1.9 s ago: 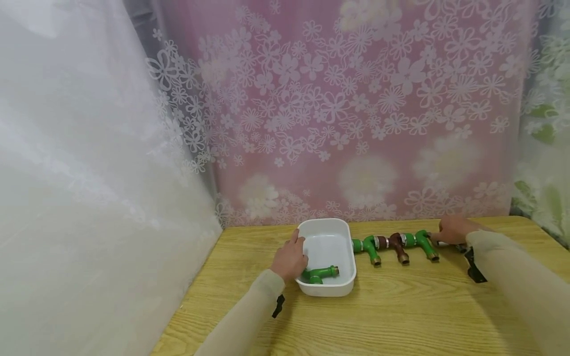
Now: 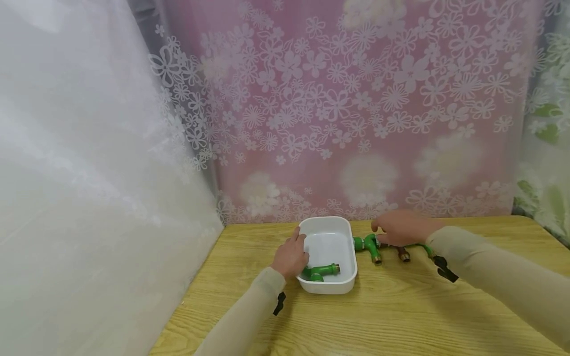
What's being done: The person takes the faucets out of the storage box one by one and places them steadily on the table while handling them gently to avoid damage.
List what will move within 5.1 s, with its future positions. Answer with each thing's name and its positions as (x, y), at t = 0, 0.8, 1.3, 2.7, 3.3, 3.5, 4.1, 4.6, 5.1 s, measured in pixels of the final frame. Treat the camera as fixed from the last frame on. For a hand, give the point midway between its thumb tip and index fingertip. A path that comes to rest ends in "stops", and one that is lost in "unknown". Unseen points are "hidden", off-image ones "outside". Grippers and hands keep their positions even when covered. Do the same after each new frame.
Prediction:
green faucet: (321, 271) (321, 271) (321, 271) (321, 270) (325, 253) (331, 244) (366, 227) (410, 217) (440, 217)
right hand: (378, 237) (335, 255) (323, 266) (323, 278) (325, 261) (330, 254) (363, 235) (401, 226) (432, 224)

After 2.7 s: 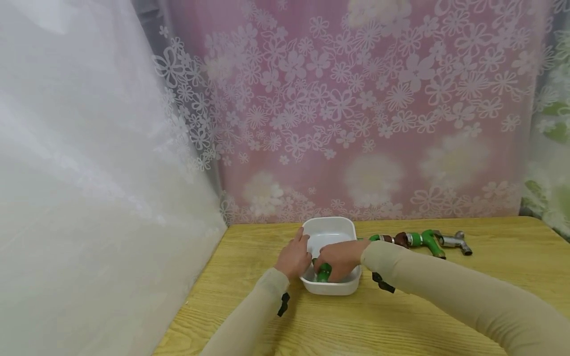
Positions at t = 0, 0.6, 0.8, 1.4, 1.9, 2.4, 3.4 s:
green faucet: (325, 271) (329, 254) (335, 245) (371, 228) (415, 217) (446, 218) (484, 232)
right hand: (327, 279) (329, 262) (334, 255) (368, 236) (407, 226) (438, 225) (477, 233)

